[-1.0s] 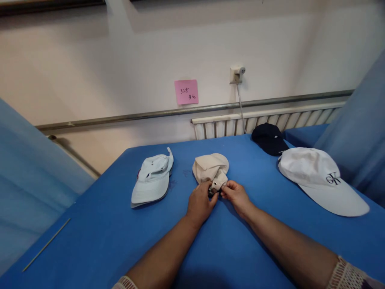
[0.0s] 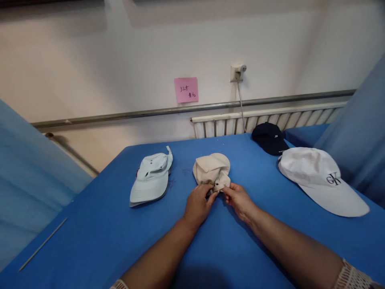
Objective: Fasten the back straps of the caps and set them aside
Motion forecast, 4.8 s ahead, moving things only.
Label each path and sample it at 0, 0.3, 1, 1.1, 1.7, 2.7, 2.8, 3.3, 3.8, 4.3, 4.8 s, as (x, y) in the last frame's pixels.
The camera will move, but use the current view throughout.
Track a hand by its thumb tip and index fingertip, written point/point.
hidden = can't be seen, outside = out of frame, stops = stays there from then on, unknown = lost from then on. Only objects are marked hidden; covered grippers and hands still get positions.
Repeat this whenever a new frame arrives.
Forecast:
left hand: (217, 194)/(216, 189) (217, 195)/(217, 191) (218, 193)/(217, 192) (219, 193)/(217, 192) (212, 192)/(211, 195) (215, 192)/(211, 196) (215, 192)/(211, 197) (215, 192)/(211, 197) (213, 189)/(211, 194) (213, 189)/(211, 194) (213, 189)/(210, 189)
right hand: (220, 186)/(222, 189) (219, 189)/(221, 189) (216, 193)/(220, 190) (215, 192)/(219, 190) (215, 192)/(218, 189) (215, 193)/(216, 190) (215, 193)/(216, 190) (215, 194)/(216, 191) (216, 192)/(217, 190) (214, 195)/(215, 191) (214, 192)/(215, 186)

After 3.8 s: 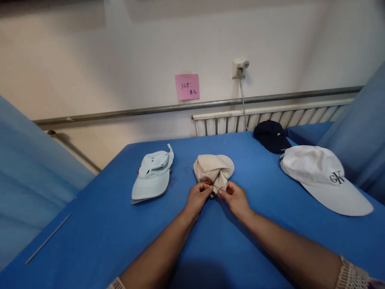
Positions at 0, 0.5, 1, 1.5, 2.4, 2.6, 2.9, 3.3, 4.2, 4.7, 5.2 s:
left hand: (214, 187)/(212, 192) (215, 186)/(212, 192) (214, 187)/(212, 186) (217, 192)/(216, 189) (216, 194)/(215, 193) (217, 195)/(216, 194) (216, 195)/(216, 193) (216, 196)/(215, 194) (214, 192)/(215, 193) (220, 200)/(221, 191) (212, 192)/(217, 191)
right hand: (217, 190)/(218, 188) (215, 193)/(216, 189) (215, 190)/(216, 184) (217, 195)/(218, 187) (217, 198)/(216, 188) (216, 198)/(216, 189) (216, 199)/(216, 189) (216, 200)/(216, 190) (217, 200)/(216, 190) (221, 190)/(221, 188) (220, 195)/(217, 187)

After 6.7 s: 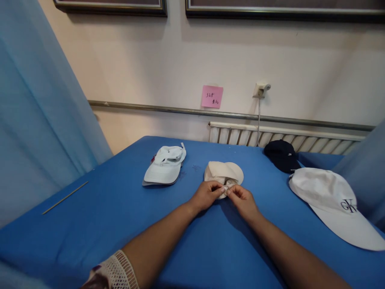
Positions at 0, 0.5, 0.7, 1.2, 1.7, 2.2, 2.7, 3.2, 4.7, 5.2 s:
beige cap: (224, 175) (224, 173) (223, 174) (223, 172) (223, 173) (224, 174) (225, 174) (227, 181) stops
left hand: (227, 190)/(227, 193) (225, 188)/(224, 189) (225, 187)/(225, 189) (221, 186)/(222, 181) (224, 193)/(228, 184) (215, 188)/(219, 187) (218, 190)/(222, 190) (218, 189)/(219, 186) (216, 180)/(214, 177) (207, 179)/(207, 178)
right hand: (227, 190)/(230, 197) (229, 189)/(231, 189) (229, 190)/(232, 186) (237, 193)/(233, 187) (230, 192)/(230, 192) (232, 194)/(232, 193) (234, 190)/(236, 189) (244, 195)/(240, 192) (234, 186)/(234, 189) (245, 180)/(243, 185)

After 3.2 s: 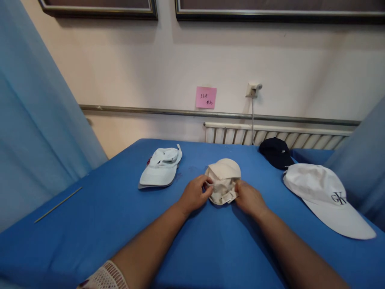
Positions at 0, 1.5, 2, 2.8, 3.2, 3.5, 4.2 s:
left hand: (213, 189)/(214, 186) (211, 181)/(210, 178) (203, 180)/(203, 179) (205, 180)/(205, 174) (216, 186)/(214, 182) (213, 181)/(214, 184) (223, 193)/(218, 200)
right hand: (239, 194)/(236, 191) (229, 186)/(229, 189) (239, 179)/(237, 184) (235, 180)/(233, 184) (232, 182)/(232, 186) stops

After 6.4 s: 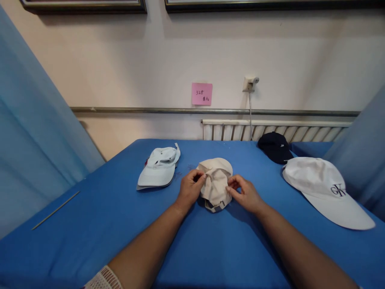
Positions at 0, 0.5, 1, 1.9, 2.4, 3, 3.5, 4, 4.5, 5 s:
beige cap: (215, 182) (218, 183) (220, 185) (221, 186) (221, 184) (221, 185) (216, 186) (209, 183) stops
left hand: (206, 176)/(205, 178) (208, 178)/(207, 180) (212, 182)/(212, 184) (210, 182)/(215, 180) (204, 180)/(206, 181) (208, 184)/(208, 186) (200, 176)/(202, 178) (189, 173)/(194, 169) (191, 171)/(194, 170) (185, 168)/(189, 168)
right hand: (228, 188)/(228, 186) (232, 183)/(231, 182) (229, 181)/(230, 185) (226, 187)/(229, 189) (232, 181)/(234, 186) (231, 183)/(233, 189) (237, 180)/(235, 184) (238, 175)/(239, 175) (233, 169)/(236, 169) (235, 172)/(239, 178)

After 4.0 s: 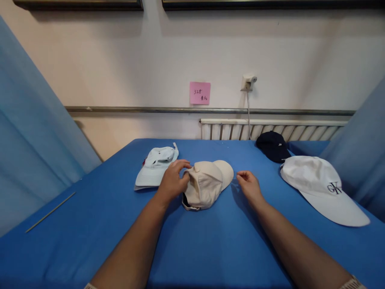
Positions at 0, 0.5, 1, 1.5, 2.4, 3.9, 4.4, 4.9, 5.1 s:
beige cap: (207, 183) (206, 182) (205, 184) (209, 179) (211, 173) (242, 143) stops
left hand: (188, 174)/(192, 169) (189, 171)/(193, 170) (183, 168)/(187, 168) (181, 168)/(181, 166) (184, 170)/(183, 171) (200, 177)/(199, 177) (198, 181)/(199, 180) (161, 162)/(156, 157) (157, 163)/(158, 161)
right hand: (236, 175)/(238, 174) (231, 169)/(234, 168) (233, 172)/(237, 177) (238, 170)/(241, 173) (239, 169)/(243, 173) (248, 154)/(253, 155) (245, 161)/(250, 162) unknown

